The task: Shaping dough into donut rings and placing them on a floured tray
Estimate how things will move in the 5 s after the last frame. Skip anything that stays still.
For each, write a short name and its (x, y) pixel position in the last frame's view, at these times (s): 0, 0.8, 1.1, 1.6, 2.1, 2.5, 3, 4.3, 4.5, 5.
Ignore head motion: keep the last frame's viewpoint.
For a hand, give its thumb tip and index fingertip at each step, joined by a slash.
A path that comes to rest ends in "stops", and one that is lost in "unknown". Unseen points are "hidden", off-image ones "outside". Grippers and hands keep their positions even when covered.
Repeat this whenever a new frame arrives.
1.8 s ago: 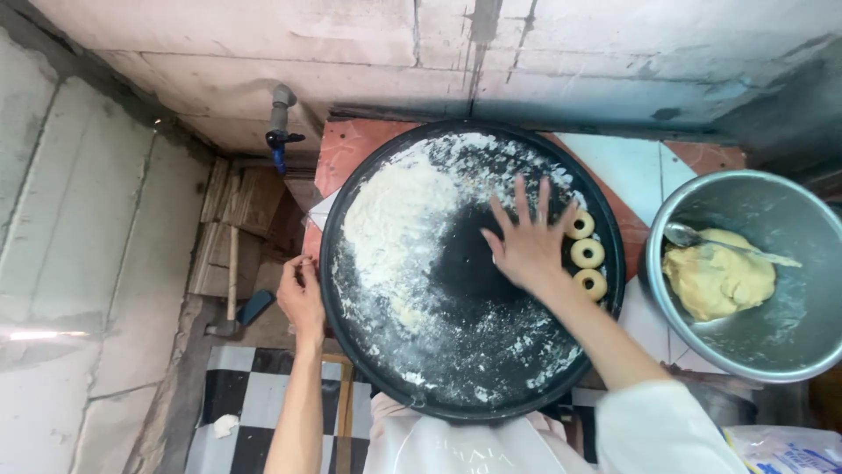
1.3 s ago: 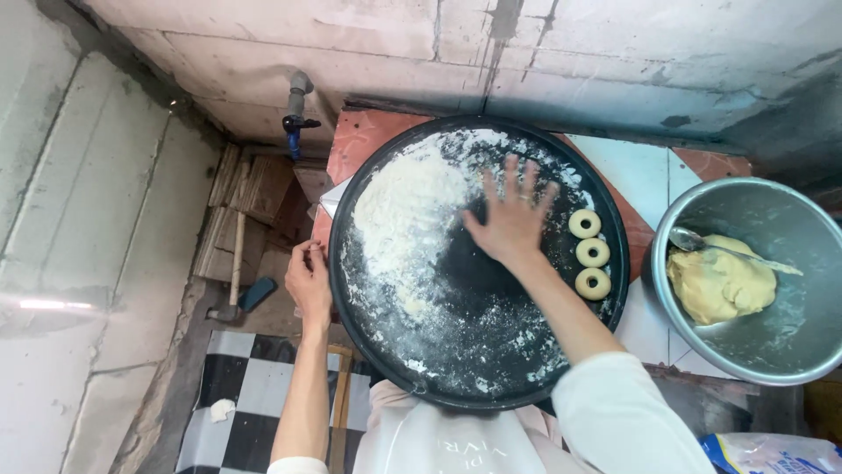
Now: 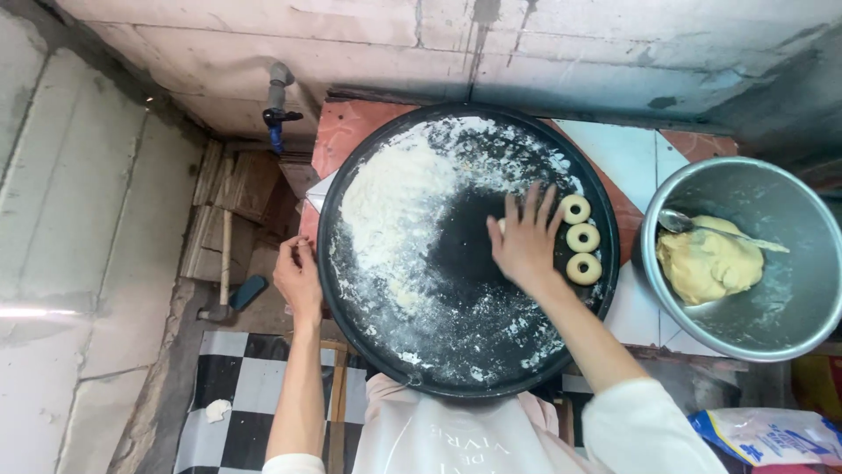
small pale dough ball: (503, 226) hidden hidden hidden hidden (484, 255) (492, 231) hidden hidden hidden
right hand: (491, 221)/(512, 195) (449, 268)/(446, 234) (470, 202)/(495, 163) (428, 225)/(445, 187) (420, 262)/(426, 226) (485, 265)/(491, 226) (480, 221)/(504, 192) (441, 265)/(448, 223) (411, 226)/(417, 189) (407, 250)/(415, 213)

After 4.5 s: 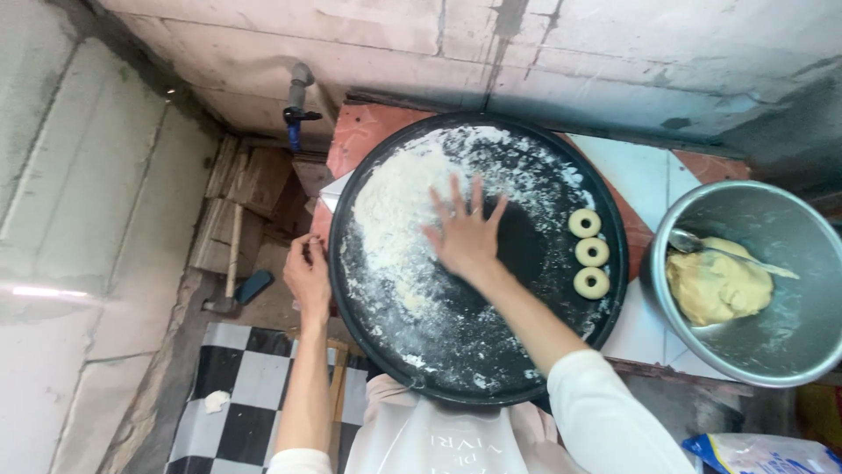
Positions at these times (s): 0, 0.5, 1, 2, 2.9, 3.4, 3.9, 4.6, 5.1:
left hand: (313, 240)/(316, 236) (315, 238)/(319, 235) (317, 236)/(321, 233) (315, 239)/(318, 235) (315, 240)/(318, 235) (315, 239)/(317, 235) (394, 195)/(383, 172) (533, 314)/(511, 252) (483, 238)/(470, 202)
right hand: (423, 229)/(431, 192) (418, 252)/(428, 215) (452, 267)/(453, 238) (486, 220)/(498, 188) (425, 264)/(429, 228) (459, 278)/(471, 242) (618, 292)/(608, 295) (611, 311)/(635, 286) (611, 309)/(635, 286)

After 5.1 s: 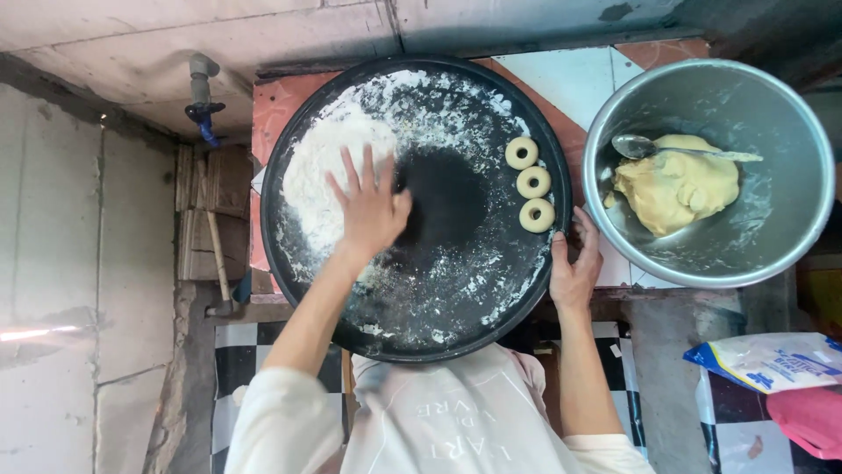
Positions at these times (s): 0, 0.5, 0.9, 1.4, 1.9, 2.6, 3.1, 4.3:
small pale dough ball: hidden hidden hidden hidden hidden (416, 210) hidden (406, 196)
left hand: (409, 190)/(393, 156) (454, 166)/(427, 119) (496, 221)/(492, 178) (424, 227)/(422, 183) (424, 179)/(400, 140) (429, 216)/(414, 184) (438, 179)/(419, 145) (430, 180)/(399, 141)

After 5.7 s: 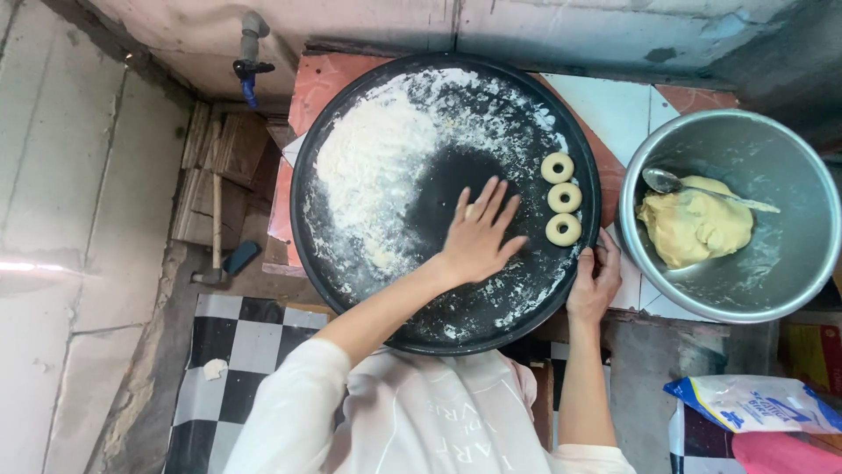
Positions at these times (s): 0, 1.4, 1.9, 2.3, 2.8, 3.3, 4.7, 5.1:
small pale dough ball: (470, 212) hidden (454, 260) (462, 247) (427, 261) hidden (428, 325) (398, 292)
left hand: (526, 238)/(518, 199) (398, 203)/(444, 145) (382, 213)/(473, 168) (355, 203)/(445, 158) (386, 183)/(452, 143) (375, 242)/(458, 202) (410, 264)/(488, 230) (335, 232)/(392, 180)
right hand: (588, 249)/(602, 228) (425, 241)/(452, 160) (458, 231)/(497, 156) (446, 241)/(484, 178) (386, 305)/(414, 217) (430, 227)/(463, 167) (403, 325)/(405, 275) (357, 310)/(352, 258)

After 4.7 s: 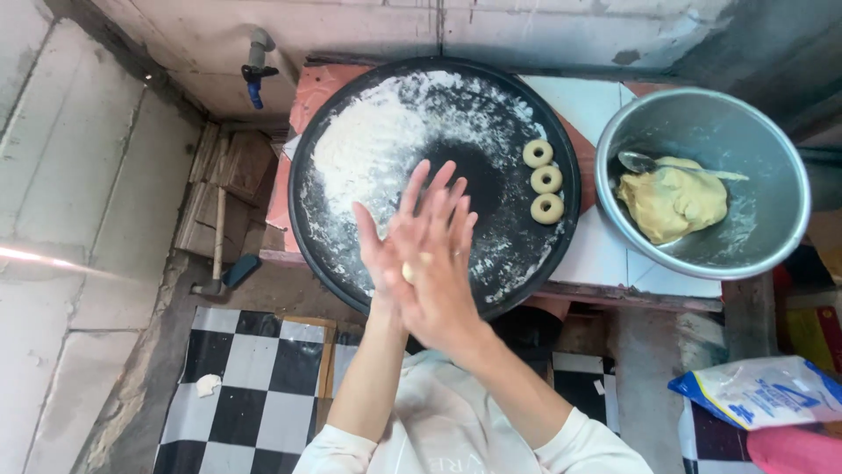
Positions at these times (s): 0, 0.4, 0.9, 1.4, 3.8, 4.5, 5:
small pale dough ball: (409, 271) (381, 243) (384, 242) (418, 245) (433, 230) (421, 225) (405, 234)
left hand: (392, 214)/(465, 186) (323, 188)/(377, 145) (378, 211)/(399, 163) (371, 208)/(435, 175) (415, 197)/(443, 199) (352, 180)/(425, 146) (347, 194)/(416, 154)
right hand: (384, 268)/(386, 217) (342, 257)/(337, 206) (358, 232)/(361, 176) (422, 208)/(435, 152) (453, 264)/(445, 230) (411, 196)/(432, 136) (364, 232)/(395, 167)

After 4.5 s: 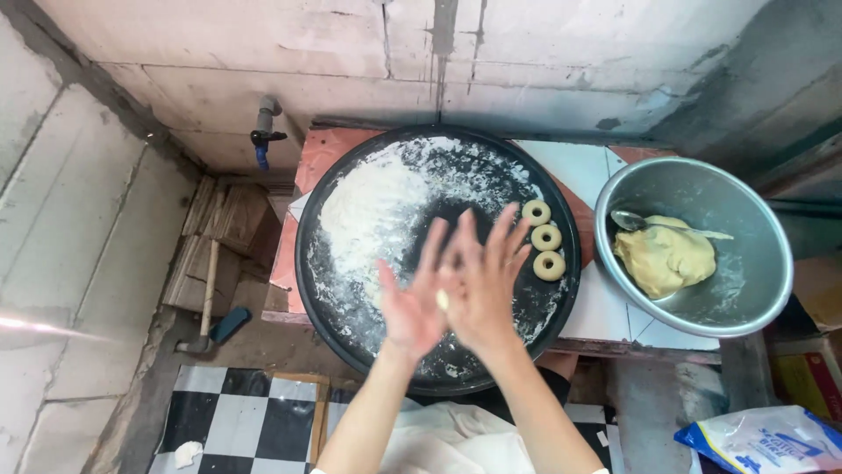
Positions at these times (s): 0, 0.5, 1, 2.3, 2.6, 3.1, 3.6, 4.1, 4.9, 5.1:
small pale dough ball: (443, 299) (430, 310) (453, 290) (468, 306) (456, 304) (437, 301) (442, 294) (447, 286) (456, 293) hidden
left hand: (375, 256)/(443, 220) (372, 271)/(435, 228) (434, 283)/(449, 238) (468, 297)/(475, 234) (416, 271)/(466, 261) (362, 279)/(430, 225) (404, 276)/(444, 254) (391, 258)/(442, 217) (465, 276)/(447, 221) (495, 303)/(486, 245)
right hand: (433, 271)/(453, 215) (391, 310)/(422, 247) (458, 273)/(461, 224) (493, 262)/(518, 212) (437, 300)/(459, 237) (448, 275)/(480, 218) (420, 279)/(447, 219) (432, 295)/(455, 226) (497, 282)/(463, 252) (487, 261)/(453, 248)

